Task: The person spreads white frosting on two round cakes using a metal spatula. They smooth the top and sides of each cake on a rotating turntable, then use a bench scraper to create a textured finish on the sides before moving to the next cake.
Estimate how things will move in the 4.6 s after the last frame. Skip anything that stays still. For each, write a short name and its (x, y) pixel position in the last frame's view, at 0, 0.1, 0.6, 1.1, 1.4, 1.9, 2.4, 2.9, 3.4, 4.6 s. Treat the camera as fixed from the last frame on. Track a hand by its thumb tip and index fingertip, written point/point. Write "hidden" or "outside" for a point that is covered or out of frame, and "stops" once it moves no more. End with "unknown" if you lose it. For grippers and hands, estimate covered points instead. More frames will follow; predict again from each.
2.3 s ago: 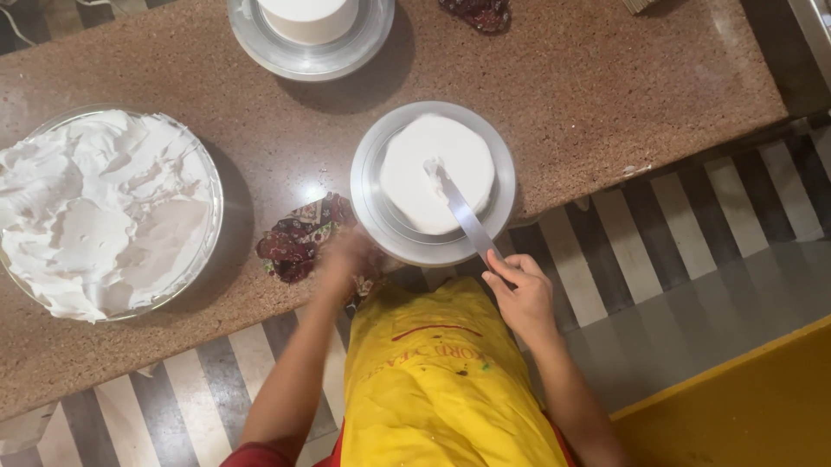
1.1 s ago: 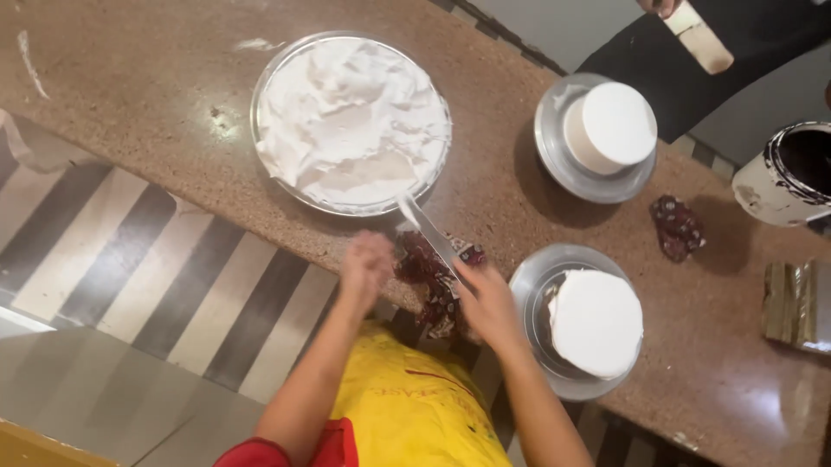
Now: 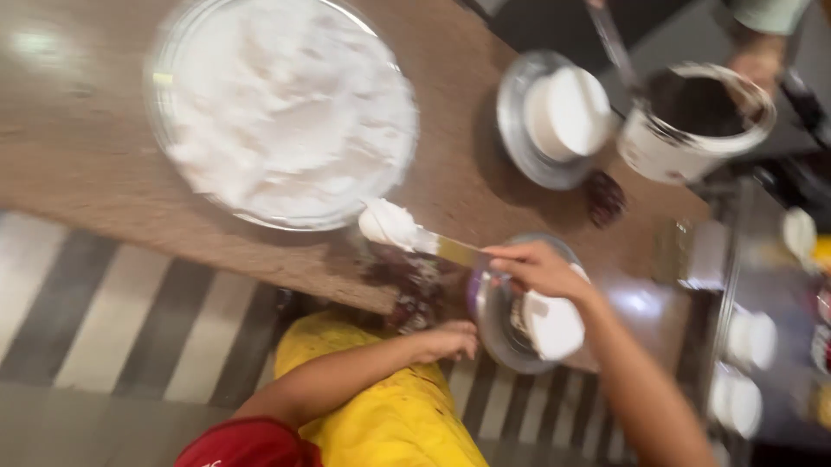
metal spatula with black handle: (465, 256) (534, 266) (630, 305) (630, 295) (617, 301) (615, 303) (610, 283) (446, 158) (476, 214) (613, 290)
round metal cake turntable: (526, 305) (523, 305) (541, 303) (534, 294) (527, 288) (526, 284) (526, 285) (515, 290) (516, 292) (526, 289)
white frosted round cake: (549, 318) (548, 314) (567, 311) (555, 300) (545, 294) (542, 293) (542, 287) (535, 291) (535, 288) (539, 295)
left hand: (469, 338)/(471, 332) (472, 333)/(471, 327) (472, 299)/(485, 291) (474, 315)/(478, 306) (474, 317)/(479, 307) (483, 320)/(483, 302) (478, 289)/(483, 287) (420, 294)/(429, 285) (472, 302)/(476, 301) (476, 303)/(481, 292)
right hand: (499, 265)/(486, 253) (578, 285)/(561, 268) (612, 316)/(607, 303) (616, 309)/(602, 289) (603, 311)/(596, 304) (591, 303)/(605, 306) (606, 305)/(600, 290) (437, 160)/(420, 148) (508, 215)/(498, 211) (599, 304)/(592, 284)

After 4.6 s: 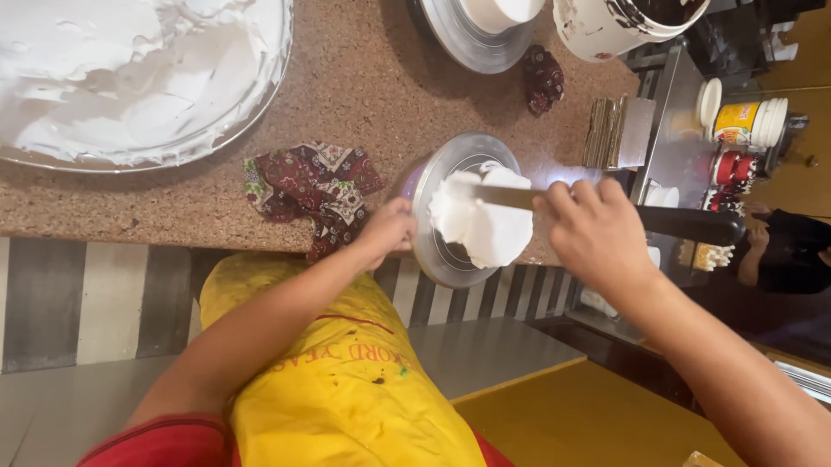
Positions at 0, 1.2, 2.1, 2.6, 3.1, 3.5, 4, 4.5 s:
metal spatula with black handle: (571, 205) (526, 240) (532, 241) (536, 231) (535, 238) (523, 250) (243, 171) (337, 250)
round metal cake turntable: (470, 210) (456, 202) (451, 203) (451, 195) stops
white frosted round cake: (486, 215) (473, 207) (471, 206) (470, 200) (474, 203) (468, 197) stops
left hand: (415, 230)/(420, 216) (401, 189)/(394, 164) (401, 205)/(407, 197) (390, 225)/(394, 219) (390, 204)/(396, 194) (366, 202)/(373, 179) (99, 172)/(65, 147) (176, 169)/(170, 143)
right hand: (556, 223)/(547, 200) (529, 250)/(512, 232) (524, 242)/(520, 234) (518, 239)/(512, 227) (517, 249)/(516, 235) (516, 260)/(518, 246) (263, 197)/(234, 160) (355, 275)/(348, 257)

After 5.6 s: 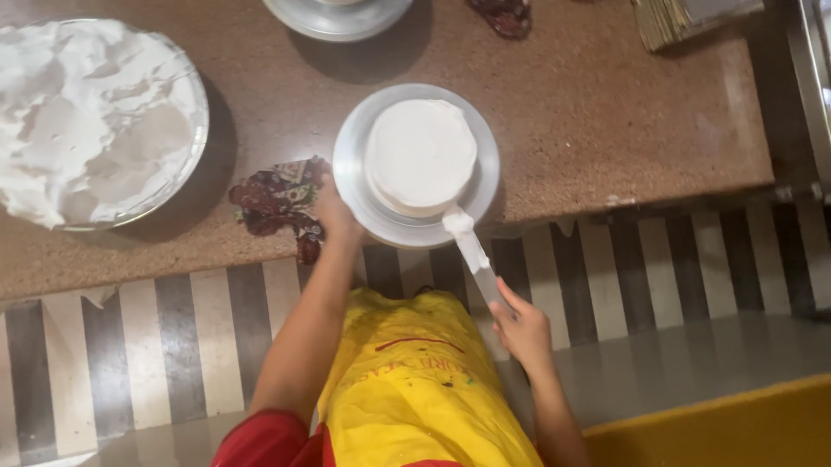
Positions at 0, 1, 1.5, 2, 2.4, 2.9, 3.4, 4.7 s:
metal spatula with black handle: (491, 285) (294, 216) (415, 213) (427, 220) (398, 221) (442, 216) (472, 232) (444, 226)
round metal cake turntable: (417, 165) (387, 163) (393, 154) (396, 154) (399, 154) (408, 161) (407, 161) (417, 170)
white frosted round cake: (421, 156) (398, 154) (400, 143) (401, 144) (403, 144) (413, 149) (411, 151) (422, 159)
left hand: (325, 182)/(345, 178) (327, 197)/(345, 187) (358, 212)/(351, 195) (352, 221)/(353, 203) (362, 219)/(366, 214) (366, 220)/(369, 214) (338, 187)/(348, 194) (393, 286)/(396, 294)
right hand: (493, 310)/(498, 284) (324, 259)/(318, 229) (418, 248)/(416, 219) (426, 259)/(429, 228) (410, 260)/(414, 227) (431, 254)/(432, 223) (462, 268)/(472, 245) (441, 254)/(446, 233)

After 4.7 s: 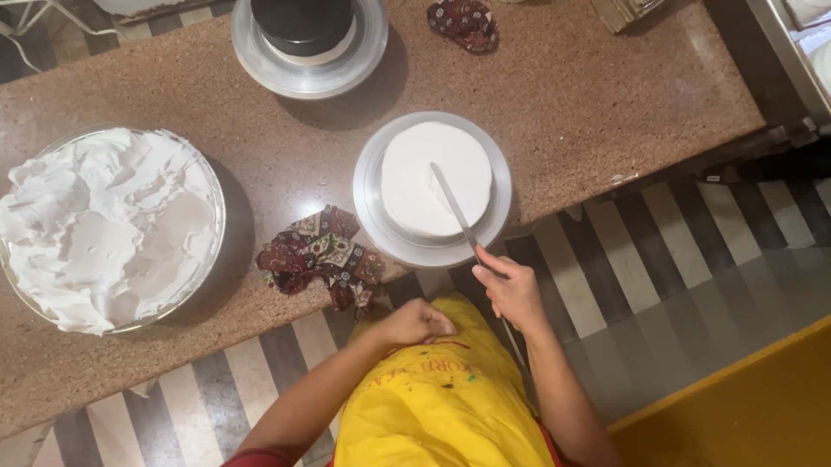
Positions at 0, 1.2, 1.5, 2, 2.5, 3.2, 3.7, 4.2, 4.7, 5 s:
metal spatula with black handle: (473, 241) (225, 260) (318, 263) (484, 254) (472, 251) (474, 252) (405, 303) (254, 265) (525, 256) (620, 226)
round metal cake turntable: (432, 189) (432, 189) (432, 189) (432, 184) (430, 192) (433, 196) (399, 194) (448, 201) (424, 203) (427, 198)
white frosted round cake: (436, 179) (436, 179) (436, 179) (437, 173) (432, 181) (436, 185) (405, 183) (460, 190) (428, 195) (433, 191)
left hand: (434, 309)/(439, 316) (327, 325)/(329, 297) (349, 259)/(363, 251) (380, 295)/(385, 297) (379, 261)/(381, 263) (422, 318)/(425, 322) (362, 249)/(348, 220) (350, 324)/(356, 307) (351, 169)/(369, 174) (413, 347)/(416, 347)
right hand: (476, 269)/(475, 248) (241, 275)/(226, 256) (356, 299)/(346, 274) (491, 285)/(496, 261) (479, 279)/(482, 256) (479, 279)/(482, 256) (431, 327)/(414, 307) (269, 284)/(255, 266) (525, 277)/(527, 253) (629, 262)/(624, 229)

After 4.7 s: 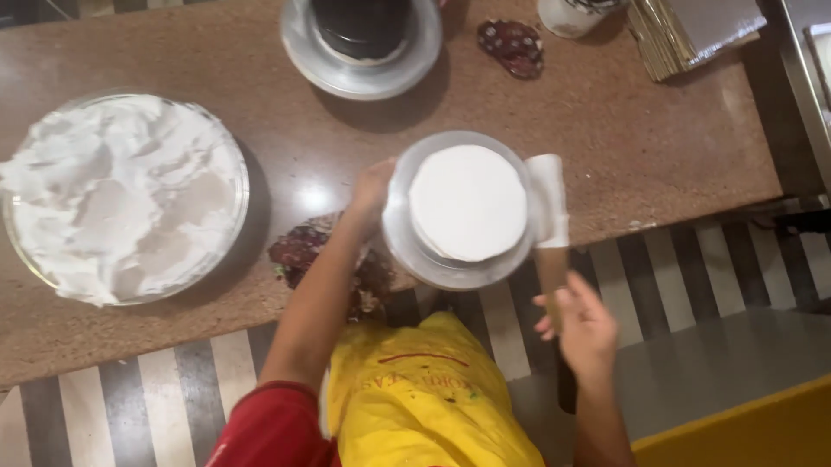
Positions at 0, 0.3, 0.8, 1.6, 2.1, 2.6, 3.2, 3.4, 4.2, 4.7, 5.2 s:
metal spatula with black handle: (554, 275) (649, 259) (601, 266) (585, 256) (588, 270) (655, 221) (301, 252) (346, 254) (638, 283) (599, 277) (593, 270)
round metal cake turntable: (460, 209) (467, 205) (467, 205) (467, 205) (467, 205) (444, 199) (458, 207) stops
white frosted round cake: (467, 202) (479, 201) (479, 201) (479, 201) (479, 201) (451, 193) (467, 204) stops
left hand: (389, 164)/(403, 170) (429, 349)/(430, 348) (565, 319)/(562, 263) (550, 305)/(548, 248) (547, 307)/(548, 257) (394, 247)/(359, 218) (330, 325)/(335, 307) (354, 256)/(361, 251) (517, 357)/(521, 352) (558, 322)/(555, 256) (555, 318)/(549, 258)
right hand: (553, 296)/(556, 272) (654, 295)/(651, 262) (590, 279)/(594, 252) (564, 259)/(567, 232) (567, 271)/(573, 242) (630, 257)/(636, 245) (301, 261)/(312, 257) (350, 271)/(363, 273) (631, 306)/(636, 264) (579, 283)/(586, 248) (572, 274)/(577, 243)

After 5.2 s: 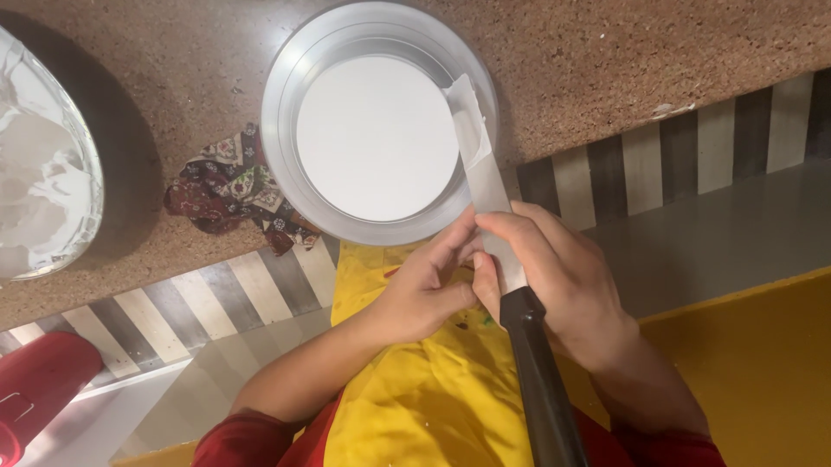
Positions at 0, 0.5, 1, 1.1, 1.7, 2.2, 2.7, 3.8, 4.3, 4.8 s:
metal spatula with black handle: (506, 259) (579, 253) (451, 165) (307, 186) (284, 224) (707, 305) (510, 306) (496, 262) (487, 261) (632, 199)
round metal cake turntable: (379, 125) (379, 125) (333, 124) (357, 135) stops
white frosted round cake: (377, 137) (377, 137) (317, 128) (333, 137) stops
left hand: (476, 294)/(485, 202) (366, 205)/(375, 169) (299, 216)/(264, 176) (288, 224)/(279, 187) (287, 170)/(305, 164) (321, 313)/(324, 314) (472, 335)/(484, 249) (450, 313)/(475, 222) (445, 313)/(471, 226) (198, 155)/(198, 134)
right hand: (477, 260)/(486, 216) (535, 262)/(563, 210) (447, 231)/(444, 227) (335, 221)/(343, 220) (298, 248)/(308, 246) (689, 365)/(722, 284) (486, 322)/(497, 273) (472, 272)/(477, 226) (461, 269)/(470, 229) (616, 274)/(637, 200)

